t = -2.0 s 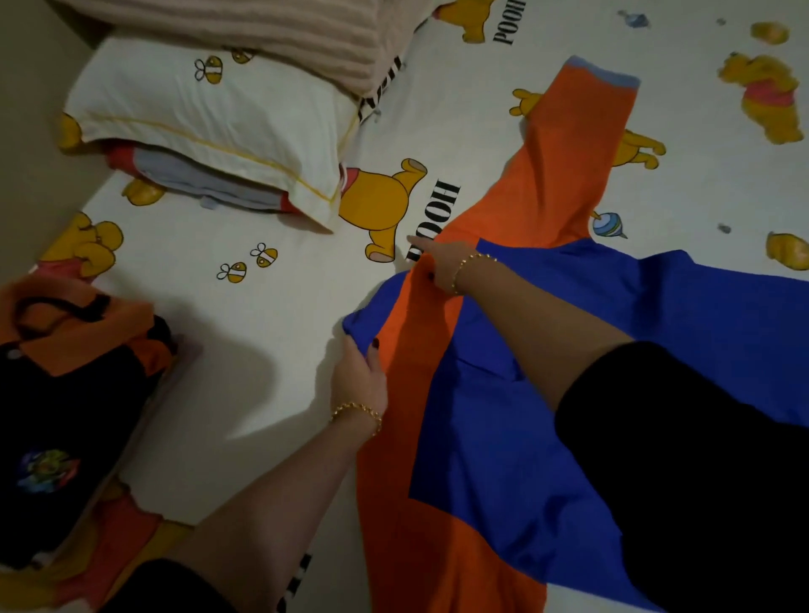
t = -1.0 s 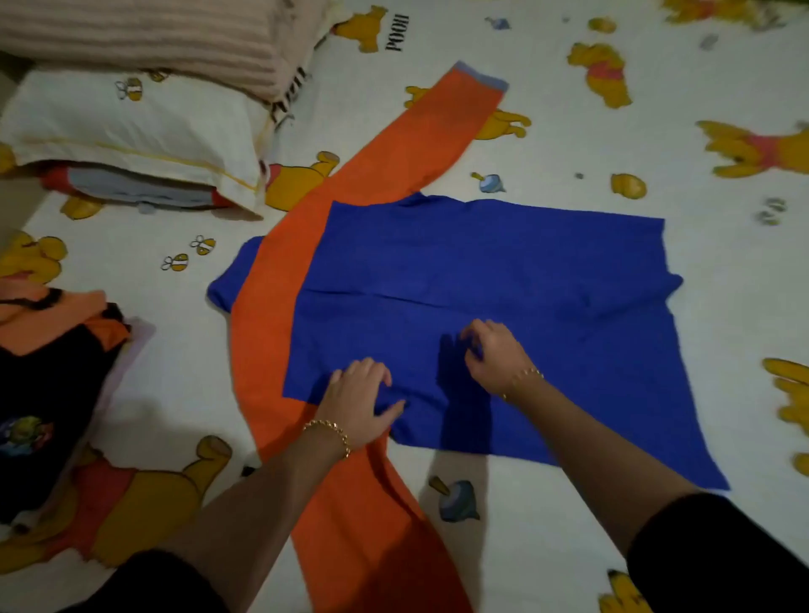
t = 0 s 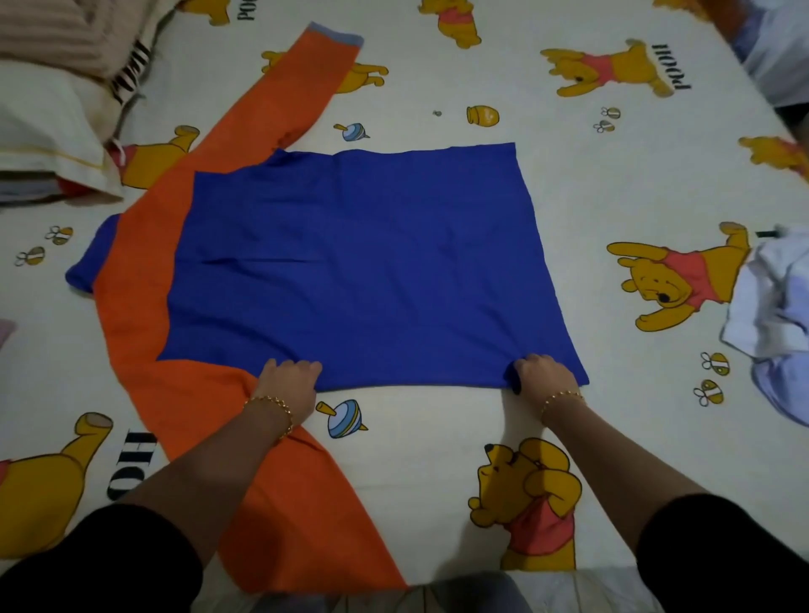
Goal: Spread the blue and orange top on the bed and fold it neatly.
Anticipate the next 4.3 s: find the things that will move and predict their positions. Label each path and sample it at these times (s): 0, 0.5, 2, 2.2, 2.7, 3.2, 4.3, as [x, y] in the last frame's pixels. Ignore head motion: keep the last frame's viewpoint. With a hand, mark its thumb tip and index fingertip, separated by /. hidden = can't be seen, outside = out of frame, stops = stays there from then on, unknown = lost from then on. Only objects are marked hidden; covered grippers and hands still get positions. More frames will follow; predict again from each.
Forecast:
blue and orange long-sleeved top: [329, 268] [334, 269] [299, 127] [300, 112] [307, 190] [340, 232] [352, 219]
left hand: [306, 381]/[315, 365] [314, 360]/[307, 351] [279, 51]/[280, 62] [276, 33]/[277, 43] [291, 77]/[282, 67] [336, 152]/[331, 158] [376, 279]/[364, 275]
right hand: [517, 375]/[516, 366] [494, 363]/[494, 350] [341, 45]/[343, 48] [342, 24]/[344, 29] [362, 74]/[364, 84] [447, 149]/[444, 155] [488, 294]/[486, 277]

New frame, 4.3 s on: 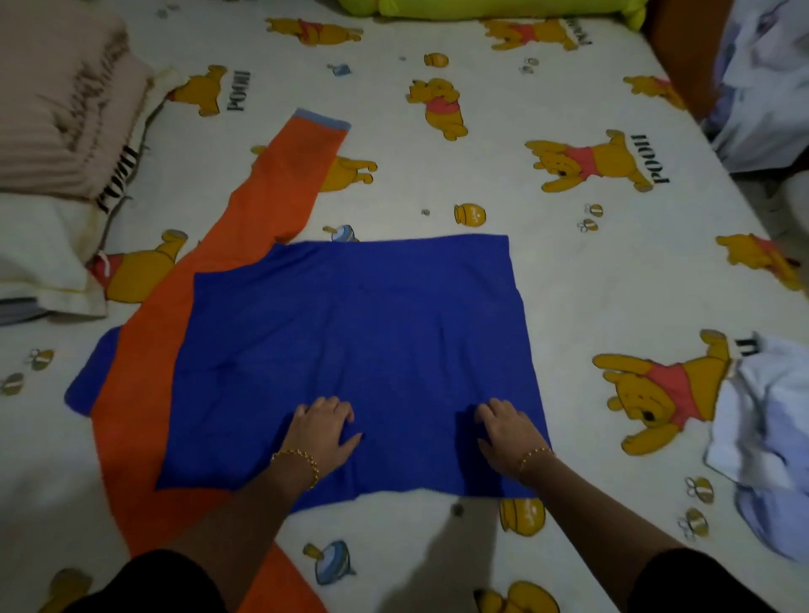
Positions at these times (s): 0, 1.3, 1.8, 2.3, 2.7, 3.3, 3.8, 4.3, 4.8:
blue and orange long-sleeved top: [341, 360] [326, 422] [290, 481] [304, 518] [320, 447] [349, 426] [346, 370] [332, 345] [318, 355]
left hand: [365, 428]/[353, 418] outside outside outside [296, 569]/[284, 530] [261, 538]/[279, 513] [253, 395]/[258, 387] [263, 371]/[250, 360] [137, 432]/[161, 407]
right hand: [478, 436]/[475, 413] outside outside outside [451, 556]/[453, 525] [493, 515]/[476, 490] [489, 387]/[481, 368] [398, 364]/[395, 350] [271, 372]/[262, 348]

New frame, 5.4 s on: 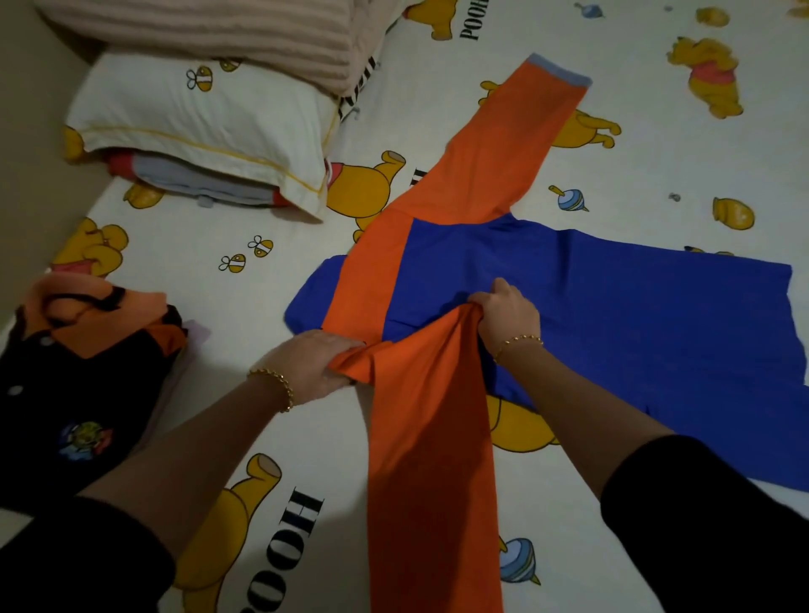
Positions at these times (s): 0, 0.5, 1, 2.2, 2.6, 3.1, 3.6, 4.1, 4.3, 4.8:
blue and orange long-sleeved top: [550, 322] [547, 306] [555, 301] [567, 307] [595, 311] [588, 320] [579, 332] [591, 531] [600, 547] [576, 518]
left hand: [351, 377]/[361, 339] [335, 284]/[345, 273] [471, 298]/[459, 288] [509, 284]/[507, 276] [552, 371]/[555, 328] [482, 375]/[540, 338] [448, 378]/[504, 347] [409, 555]/[478, 517] [425, 591]/[457, 528] [355, 519]/[350, 472]
right hand: [491, 305]/[475, 293] [506, 291]/[507, 285] [508, 309]/[499, 332] [731, 322]/[727, 316] [662, 422]/[672, 364] [714, 430]/[731, 387] [701, 451]/[701, 408] outside/[710, 604] outside/[699, 602] [486, 484]/[458, 448]

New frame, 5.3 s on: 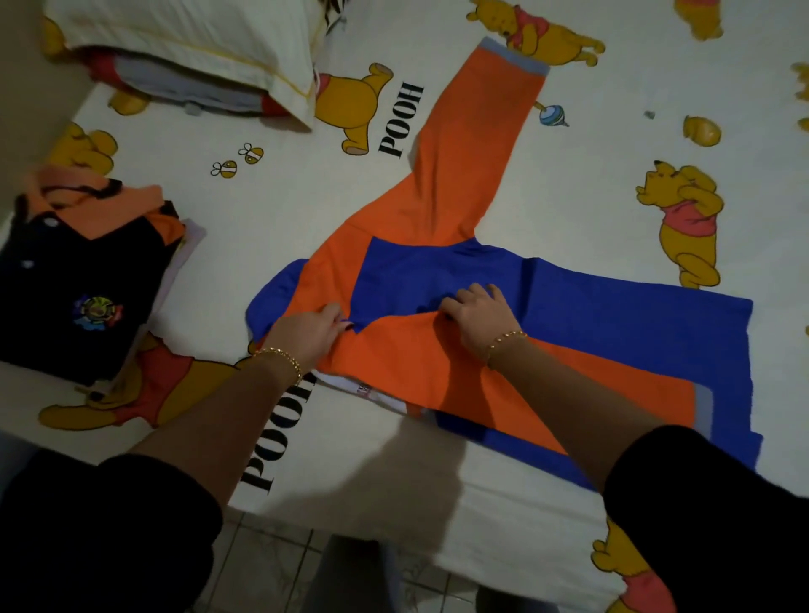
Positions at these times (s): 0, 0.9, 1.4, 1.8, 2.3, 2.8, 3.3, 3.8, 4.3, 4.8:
blue and orange long-sleeved top: [531, 344] [478, 305] [475, 337] [507, 343] [508, 343] [515, 395] [509, 401] [516, 402] [551, 408] [490, 396]
left hand: [346, 319]/[334, 314] [251, 310]/[245, 324] [350, 274]/[346, 264] [493, 285]/[506, 229] [481, 300]/[475, 256] [443, 399]/[453, 367] [524, 348]/[523, 328] [538, 352]/[530, 350] [581, 349]/[569, 343] [572, 417]/[566, 374]
right hand: [464, 315]/[444, 300] [328, 250]/[319, 245] [462, 263]/[449, 249] [638, 300]/[642, 274] [625, 319]/[643, 299] [671, 434]/[670, 412] [625, 379]/[627, 356] [656, 406]/[665, 390] [749, 400]/[761, 398] [629, 448]/[647, 408]

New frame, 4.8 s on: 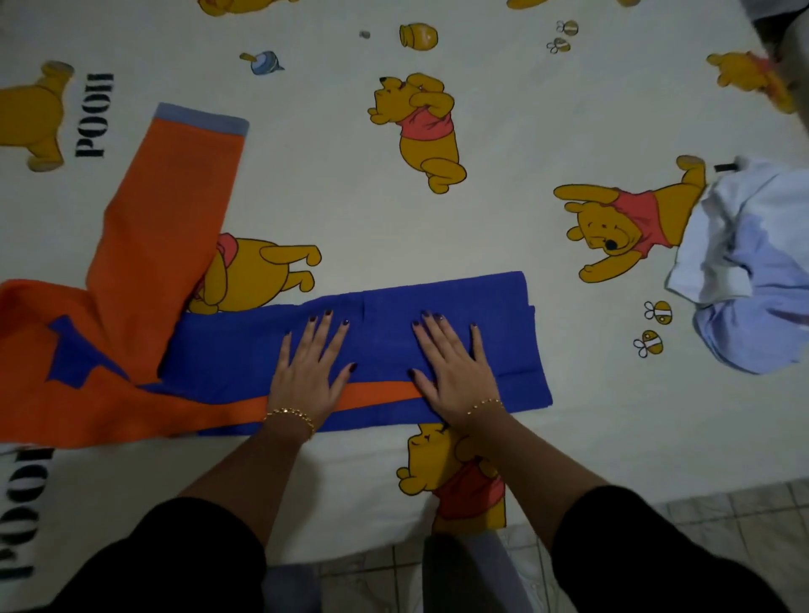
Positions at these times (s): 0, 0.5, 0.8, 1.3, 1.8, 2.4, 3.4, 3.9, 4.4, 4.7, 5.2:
blue and orange long-sleeved top: [247, 377] [247, 377] [227, 370] [210, 361] [206, 368] [235, 370] [231, 377] [229, 370] [229, 370] [223, 378] [312, 375]
left hand: [350, 361]/[339, 321] [137, 312]/[132, 291] [29, 288]/[33, 273] [9, 283]/[29, 264] [163, 301]/[160, 290] [149, 389]/[160, 378] [189, 327]/[197, 333] [285, 350]/[292, 313] [323, 368]/[322, 323] [343, 370]/[332, 322] [411, 347]/[422, 348]
right hand: [415, 368]/[424, 323] [293, 296]/[287, 262] [142, 241]/[118, 215] [98, 249]/[96, 240] [193, 263]/[201, 240] [429, 349]/[415, 325] [402, 308]/[402, 314] [356, 343]/[362, 298] [447, 331]/[516, 308] [452, 330]/[484, 337] [497, 314]/[505, 307]

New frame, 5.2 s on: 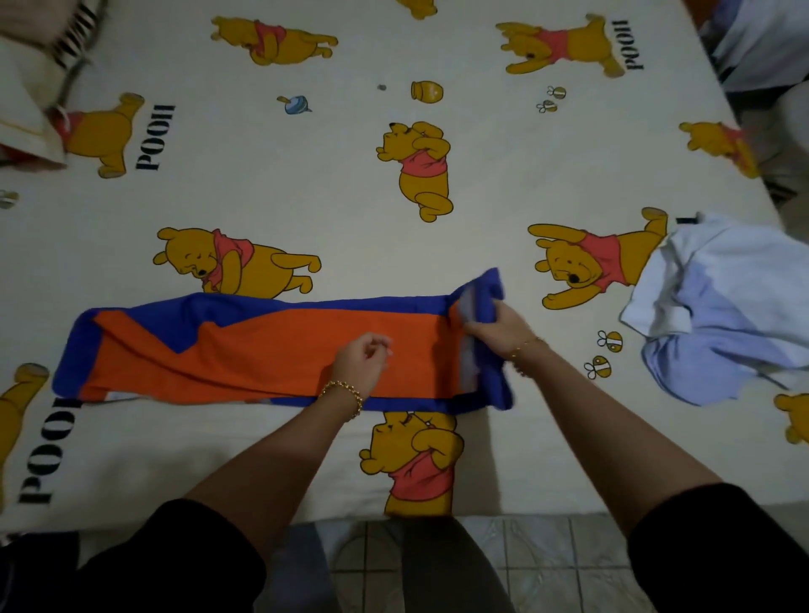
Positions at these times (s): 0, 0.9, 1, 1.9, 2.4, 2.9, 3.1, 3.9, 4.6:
blue and orange long-sleeved top: [297, 351] [265, 346] [250, 347] [190, 350] [187, 195] [287, 260] [291, 261] [305, 268] [305, 276]
left hand: [384, 342]/[393, 344] [343, 312]/[362, 327] [345, 309]/[357, 329] [123, 350]/[121, 335] [148, 227]/[154, 222] [227, 292]/[231, 288] [239, 280]/[232, 279] [255, 273]/[267, 296] [238, 291]/[255, 300]
right hand: [458, 322]/[468, 317] [375, 324]/[379, 330] [379, 314]/[360, 326] [221, 327]/[269, 338] [218, 172]/[224, 154] [298, 379]/[289, 354] [328, 296]/[334, 287] [353, 266]/[352, 298] [347, 280]/[341, 287]

